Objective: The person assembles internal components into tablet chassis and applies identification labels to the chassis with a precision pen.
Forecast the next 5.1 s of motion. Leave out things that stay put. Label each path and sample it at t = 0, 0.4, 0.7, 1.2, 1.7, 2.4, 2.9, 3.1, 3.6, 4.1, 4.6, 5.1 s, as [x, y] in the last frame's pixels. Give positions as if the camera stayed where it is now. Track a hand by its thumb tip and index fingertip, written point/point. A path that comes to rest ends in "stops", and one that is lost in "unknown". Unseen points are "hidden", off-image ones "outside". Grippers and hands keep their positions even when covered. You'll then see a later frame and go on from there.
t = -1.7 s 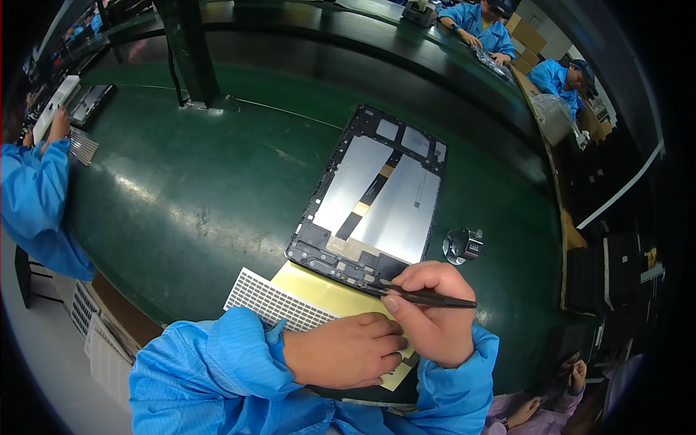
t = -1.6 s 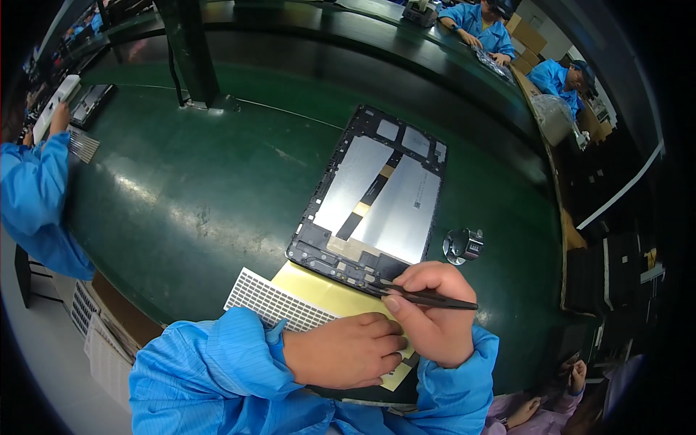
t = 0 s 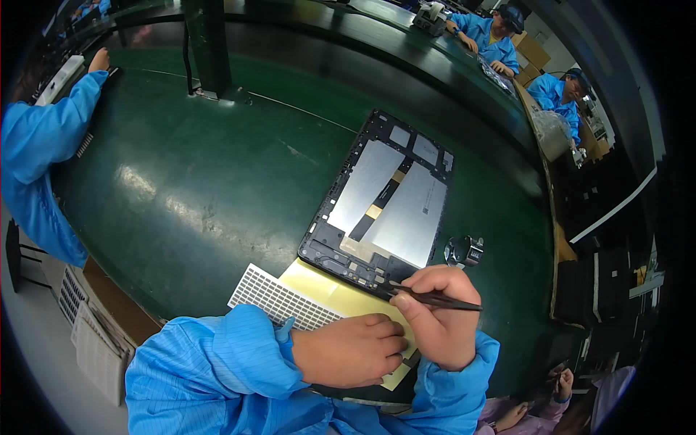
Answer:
black tweezers: [435, 299] [464, 323] [449, 345] [440, 340] [442, 340] [429, 296] [418, 311] [418, 314] [441, 273] [461, 305] [453, 304] [437, 332]
tablet chassis with silver panel: [382, 202] [382, 202] [382, 202] [382, 202] [382, 202] [382, 202] [382, 202] [382, 202] [389, 206] [393, 203] [159, 170] [111, 95]
left hand: [381, 375]/[393, 356] [373, 377]/[377, 360] [363, 358]/[362, 341] [369, 362]/[375, 340] [371, 359]/[378, 340] [368, 356]/[375, 345] [368, 357]/[377, 345] [366, 356]/[374, 347] [339, 220]/[329, 207] [324, 255]/[329, 224] [141, 208]/[149, 208] [358, 352]/[364, 336]
right hand: [395, 304]/[408, 292] [448, 323]/[464, 313] [431, 345]/[445, 337] [411, 340]/[425, 333] [414, 341]/[426, 336] [382, 291]/[400, 284] [374, 301]/[395, 293] [375, 303]/[397, 295] [434, 254]/[437, 242] [455, 281]/[459, 261] [433, 297]/[431, 284] [406, 331]/[422, 315]

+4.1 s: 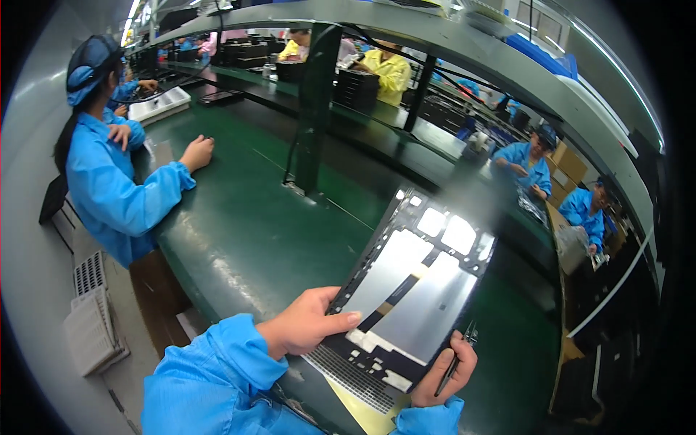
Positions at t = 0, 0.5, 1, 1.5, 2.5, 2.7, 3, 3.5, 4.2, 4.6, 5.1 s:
black tweezers: [449, 372] [443, 372] [429, 398] [432, 401] [441, 399] [443, 409] [437, 426] [429, 422] [436, 417] [445, 397] [422, 332]
tablet chassis with silver panel: [409, 291] [245, 229] [197, 136] stops
white sheet of small grey labels: [346, 376] [346, 376] [332, 359] [332, 364] [337, 365] [338, 365] [340, 365] [343, 365] [342, 363] [331, 361] [329, 356]
left hand: [356, 314]/[363, 300] [224, 250]/[227, 253] [359, 400]/[368, 387] [365, 401]/[377, 390] [362, 401]/[377, 390] [363, 400]/[377, 388] [364, 400]/[379, 388] [361, 407]/[378, 388] [361, 407]/[378, 389] [363, 410]/[375, 395] [353, 404]/[364, 396]
right hand: [446, 352]/[452, 339] [428, 363]/[428, 356] [403, 395]/[419, 384] [406, 400]/[427, 386] [415, 399]/[435, 387] [417, 415]/[434, 401] [414, 429]/[425, 419] [409, 425]/[419, 417] [425, 418]/[429, 413] [436, 397]/[441, 391] [408, 331]/[415, 326]

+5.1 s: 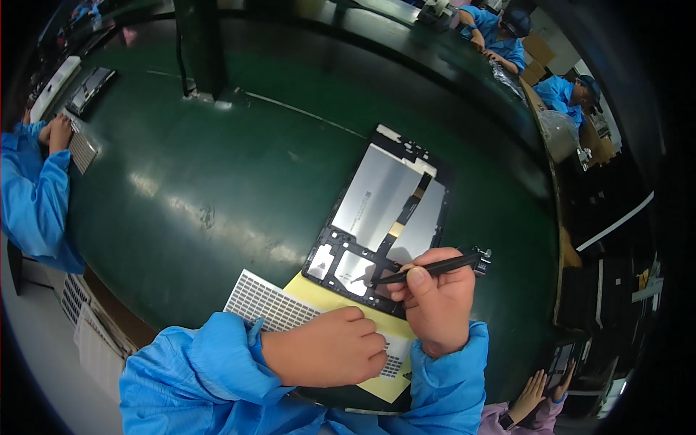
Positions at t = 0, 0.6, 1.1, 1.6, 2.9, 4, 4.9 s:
black tweezers: [427, 270] [429, 251] [426, 287] [420, 319] [469, 265] [418, 263] [419, 287]
tablet chassis with silver panel: [383, 217] [383, 214] [376, 161] [399, 227] [407, 203] [392, 205] [390, 208]
white sheet of small grey labels: [313, 324] [315, 339] stops
left hand: [358, 366]/[368, 353] [338, 223]/[326, 219] [276, 180]/[274, 141] [293, 126]/[318, 131] [386, 207]/[397, 177] [343, 261]/[349, 236] [339, 261]/[349, 235]
right hand: [410, 272]/[417, 261] [416, 246]/[417, 241] [413, 297]/[408, 287] [403, 348]/[400, 330] [458, 264]/[456, 256] [390, 273]/[397, 259] [387, 294]/[398, 278]

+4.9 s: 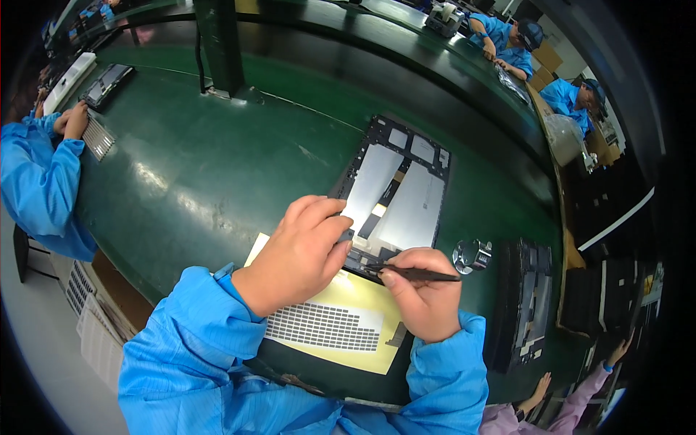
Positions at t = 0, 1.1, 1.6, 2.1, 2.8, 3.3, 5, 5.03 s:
black tweezers: [419, 274] [436, 338] [438, 332] [443, 274] [439, 272] [438, 276] [422, 341] [423, 340]
white sheet of small grey labels: [308, 324] [293, 321] stops
left hand: [341, 248]/[350, 221] [355, 361]/[373, 337] unknown
right hand: [387, 280]/[398, 265] [411, 345]/[420, 332] [420, 338]/[427, 328] [422, 281]/[432, 268] [410, 275]/[420, 264] [408, 282]/[420, 267] [396, 347]/[406, 333] [396, 347]/[406, 333]

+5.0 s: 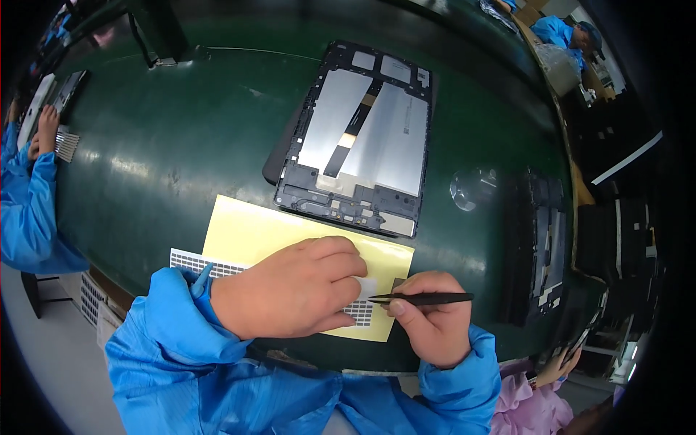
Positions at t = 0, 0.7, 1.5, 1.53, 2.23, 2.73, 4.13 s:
black tweezers: [424, 298] [436, 281] [416, 229] [416, 229] [410, 238] [408, 252] [420, 213]
white sheet of small grey labels: [270, 287] [270, 286] [271, 288] [271, 288] [272, 286] [271, 287] [281, 276]
left hand: [345, 322]/[350, 293] [348, 323]/[355, 294] [352, 323]/[356, 296] [352, 324]/[356, 296] [351, 321]/[358, 293] [351, 323]/[356, 294] [326, 154]/[322, 153]
right hand: [392, 309]/[402, 291] [410, 291]/[422, 272] [375, 234]/[388, 216] [374, 234]/[387, 217] [367, 236]/[384, 221] [368, 243]/[383, 229] [392, 206]/[411, 189]

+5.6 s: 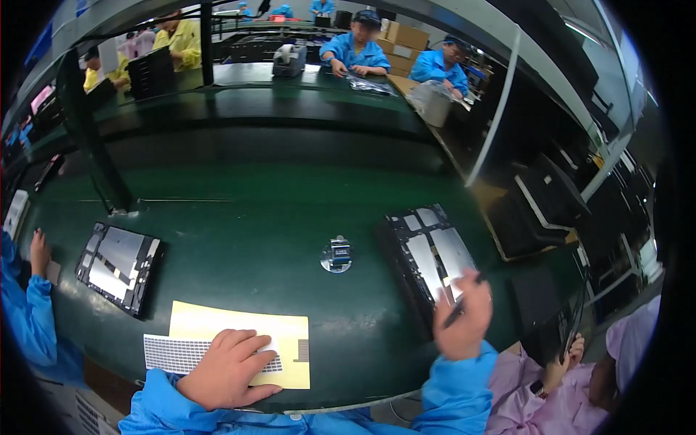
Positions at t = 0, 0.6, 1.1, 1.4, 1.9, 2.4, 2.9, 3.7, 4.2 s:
black tweezers: [461, 303] [474, 329] [465, 359] [474, 351] [332, 297] [345, 300] [341, 303] [373, 283] [359, 335]
stack of tablet chassis: [432, 264] [415, 283] [424, 292] [420, 260] [267, 238] [270, 240] [266, 240] [255, 245] [255, 245]
white sheet of small grey labels: [210, 356] [225, 355] [225, 355] [225, 355] [225, 355] [225, 355] [225, 355] [222, 347] [235, 355]
left hand: [278, 389]/[273, 355] [361, 369]/[346, 327] [402, 335]/[380, 311] [384, 336]/[363, 284] [240, 269]/[238, 261] [243, 271]/[233, 253] [242, 272]/[233, 255] [301, 365]/[299, 346] [296, 373]/[298, 347]
right hand: [449, 293]/[457, 281] [456, 328]/[466, 321] [447, 351]/[454, 341] [459, 345]/[477, 326] [310, 294]/[319, 270] [319, 298]/[330, 267] [316, 303]/[323, 272] [343, 288]/[356, 258] [340, 341]/[342, 333]

